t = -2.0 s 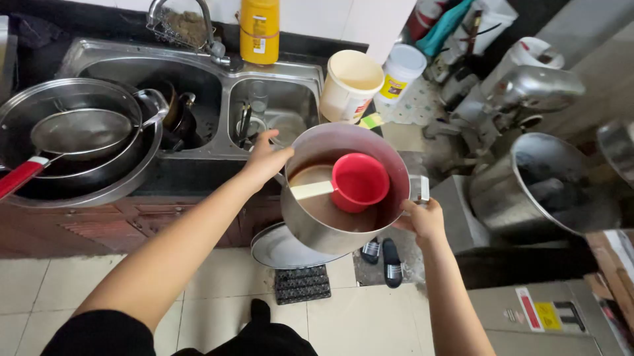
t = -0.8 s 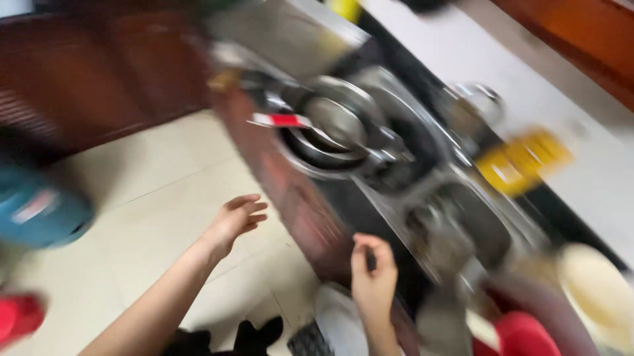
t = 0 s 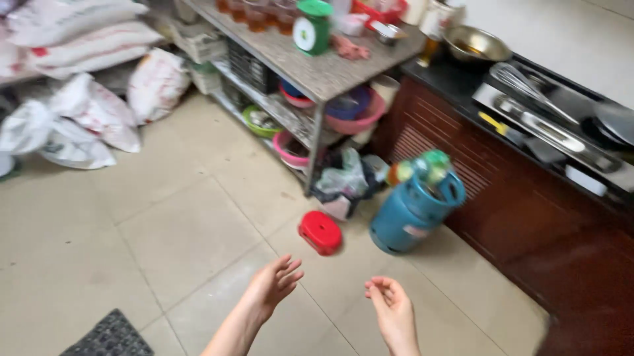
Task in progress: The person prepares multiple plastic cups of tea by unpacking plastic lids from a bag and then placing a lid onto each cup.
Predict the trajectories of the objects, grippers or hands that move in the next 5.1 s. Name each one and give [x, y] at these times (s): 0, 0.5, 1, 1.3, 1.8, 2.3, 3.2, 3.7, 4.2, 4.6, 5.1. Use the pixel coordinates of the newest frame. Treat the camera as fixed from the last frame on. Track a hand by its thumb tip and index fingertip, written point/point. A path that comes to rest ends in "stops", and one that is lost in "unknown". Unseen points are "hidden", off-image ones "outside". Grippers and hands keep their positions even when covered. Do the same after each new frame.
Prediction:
green kitchen scale: [312, 27] [312, 27] [312, 27] [312, 27] [312, 27] [326, 33] [362, 33] [373, 40] [376, 37] [361, 32] [361, 32]
translucent plastic bag with red print: [353, 23] [353, 23] [353, 23] [353, 23] [353, 23] [353, 23] [353, 23] [363, 32] [350, 31] [317, 30] [291, 26]
left hand: [282, 260]/[293, 261] [204, 187]/[211, 185] [154, 138]/[160, 138] [167, 110]/[174, 113] [228, 63]/[234, 68] [279, 58]/[283, 62] [338, 46]/[342, 44] [362, 39]/[373, 36] [351, 38]/[345, 32] [325, 43]/[323, 46] [300, 47]/[311, 43]
right hand: [373, 291]/[373, 284] [318, 187]/[318, 183] [247, 101]/[247, 98] [276, 98]/[279, 96] [304, 88]/[306, 91] [320, 62]/[336, 61] [356, 60]/[370, 57] [365, 63]/[378, 60] [368, 54]/[380, 54] [318, 41]/[328, 35] [299, 40]/[303, 37]

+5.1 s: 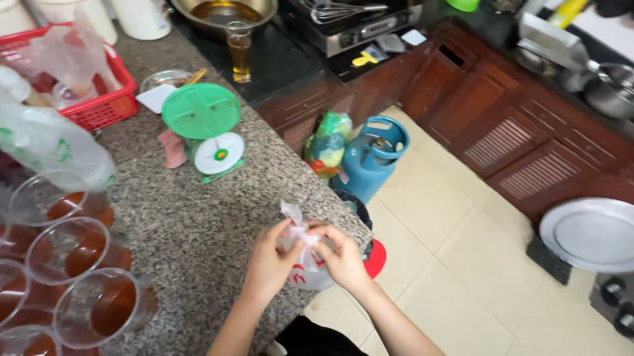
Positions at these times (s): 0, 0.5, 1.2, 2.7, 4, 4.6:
translucent plastic bag with red print: [307, 259] [358, 282] [374, 321] [321, 323] [310, 272] [296, 276]
left hand: [298, 248]/[288, 223] [350, 260]/[334, 257] [350, 295]/[345, 293] [306, 304]/[306, 287] [323, 256]/[305, 240] [280, 254]/[274, 228]
right hand: [311, 245]/[309, 238] [373, 258]/[363, 243] [398, 259]/[390, 267] [341, 289]/[334, 294] [313, 288]/[321, 273] [315, 280]/[335, 234]

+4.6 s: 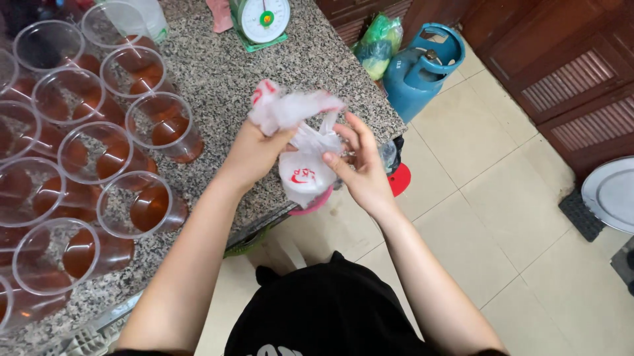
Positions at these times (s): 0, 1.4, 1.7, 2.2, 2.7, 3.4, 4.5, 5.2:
translucent plastic bag with red print: [304, 153] [257, 158] [267, 169] [274, 158] [279, 153] [287, 162] [325, 144] [403, 132]
stack of clear plastic lids: hidden hidden hidden [254, 134] [254, 134] [270, 137] [254, 145] [303, 121]
left hand: [290, 132]/[285, 108] [220, 174]/[230, 169] [256, 139]/[232, 125] [196, 146]/[196, 156] [218, 163]/[218, 169] [230, 173]/[233, 175] [244, 146]/[232, 150] [279, 129]/[284, 132]
right hand: [322, 156]/[348, 115] [385, 53]/[407, 40] [252, 111]/[245, 92] [317, 98]/[322, 102] [324, 107]/[315, 87] [286, 148]/[279, 118] [286, 133]/[278, 124] [393, 140]/[395, 136]

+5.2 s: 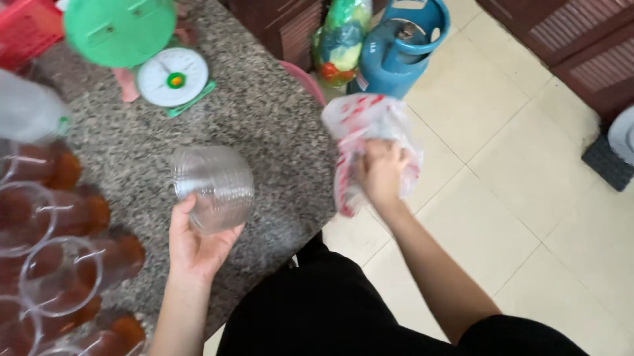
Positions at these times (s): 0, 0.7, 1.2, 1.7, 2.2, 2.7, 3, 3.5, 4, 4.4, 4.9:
translucent plastic bag with red print: [371, 143] [389, 116] [402, 146] [402, 146] [402, 146] [402, 146] [402, 146] [402, 146] [402, 146] [402, 146] hidden
stack of clear plastic lids: [214, 188] [287, 133] [277, 138] [236, 218] [210, 258] [193, 250] stops
clear plastic lid: hidden hidden hidden hidden hidden [234, 195] [256, 178] [146, 249] [139, 288] [148, 278] [149, 272]
clear plastic cup of tea: [107, 339] [107, 339] [107, 339] [107, 339] [107, 339] [107, 339] [107, 339] [164, 262] [180, 265] [183, 261] [176, 262]
left hand: [193, 193]/[205, 190] [273, 140]/[280, 134] [263, 149]/[277, 145] [221, 229]/[195, 215] [183, 270]/[175, 261] [226, 280]/[215, 271] [180, 310]/[198, 310] [164, 313]/[101, 323] [166, 302]/[105, 299] [172, 300]/[116, 284] [164, 302]/[107, 290]
right hand: [358, 157]/[361, 151] [382, 130]/[376, 116] [374, 95]/[369, 84] [257, 213]/[252, 157] [222, 218]/[233, 211] [239, 183]/[241, 184] [254, 171]/[261, 156] [127, 263]/[137, 252] [130, 350]/[108, 333] [139, 331]/[88, 288] [133, 324]/[95, 270]

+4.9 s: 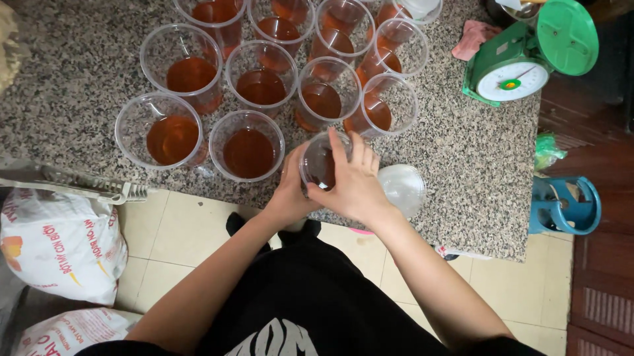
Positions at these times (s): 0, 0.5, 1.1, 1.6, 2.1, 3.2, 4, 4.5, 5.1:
green kitchen scale: [525, 59] [525, 59] [525, 59] [525, 59] [525, 59] [580, 37] [580, 72] stops
stack of clear plastic lids: [400, 192] [400, 192] [400, 192] [400, 192] [400, 192] [400, 192] [400, 192] [384, 204] [394, 207]
clear plastic lid: [330, 162] [327, 160] [335, 160] [484, 121] [466, 44] [444, 48] [493, 26] [538, 38] [538, 38]
clear plastic cup of tea: [325, 169] [323, 167] [335, 164] [481, 130] [463, 56] [437, 57] [474, 41] [505, 53] [505, 53]
clear plastic cup of tea: [383, 107] [383, 107] [383, 107] [383, 107] [383, 107] [383, 107] [355, 112] [349, 119] [350, 117]
left hand: [335, 198]/[307, 145] [338, 200]/[306, 142] [341, 198]/[318, 136] [359, 189]/[357, 143] [362, 173]/[362, 151] [344, 186]/[342, 162] [359, 154]/[318, 107] [366, 149]/[326, 104] [383, 192]/[365, 196]
right hand: [308, 192]/[333, 128] [297, 175]/[309, 131] [307, 185]/[328, 130] [458, 144]/[508, 86] [455, 46]/[496, 14] [510, 53]/[516, 44] [455, 34]/[500, 10] [390, 185]/[397, 177] [392, 196]/[400, 196]

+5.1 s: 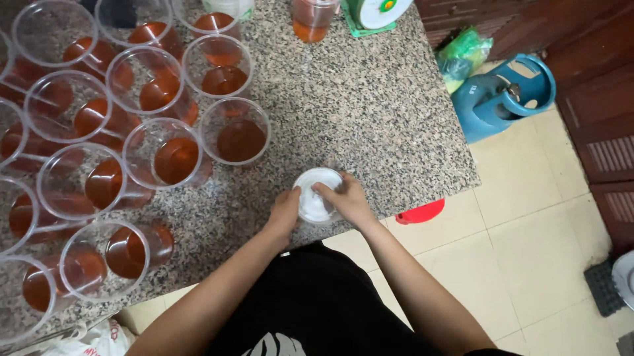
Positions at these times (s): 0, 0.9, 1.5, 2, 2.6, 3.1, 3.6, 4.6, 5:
stack of clear plastic lids: [318, 196] [388, 169] [380, 174] stops
clear plastic lid: hidden [394, 167] [390, 142] [284, 149] [286, 145] [286, 147] [309, 116] [329, 35] [329, 35]
clear plastic cup of tea: [237, 134] [220, 135] [231, 141] [280, 156] [281, 154] [283, 155] [304, 125] [325, 48] [325, 48]
clear plastic cup of tea: [219, 69] [219, 69] [219, 69] [219, 69] [219, 69] [219, 69] [219, 69] [195, 67] [256, 112]
left hand: [301, 187]/[296, 195] [265, 168]/[209, 155] [263, 156]/[199, 137] [301, 177]/[254, 136] [266, 164]/[257, 133] [302, 175]/[261, 137] [261, 171]/[256, 146] [207, 92]/[214, 100] [247, 138]/[246, 141]
right hand: [307, 188]/[325, 180] [417, 159]/[416, 166] [416, 136]/[424, 127] [269, 170]/[279, 153] [254, 174]/[252, 131] [255, 174]/[251, 133] [281, 151]/[298, 87] [316, 86]/[356, 58] [400, 159]/[406, 154]

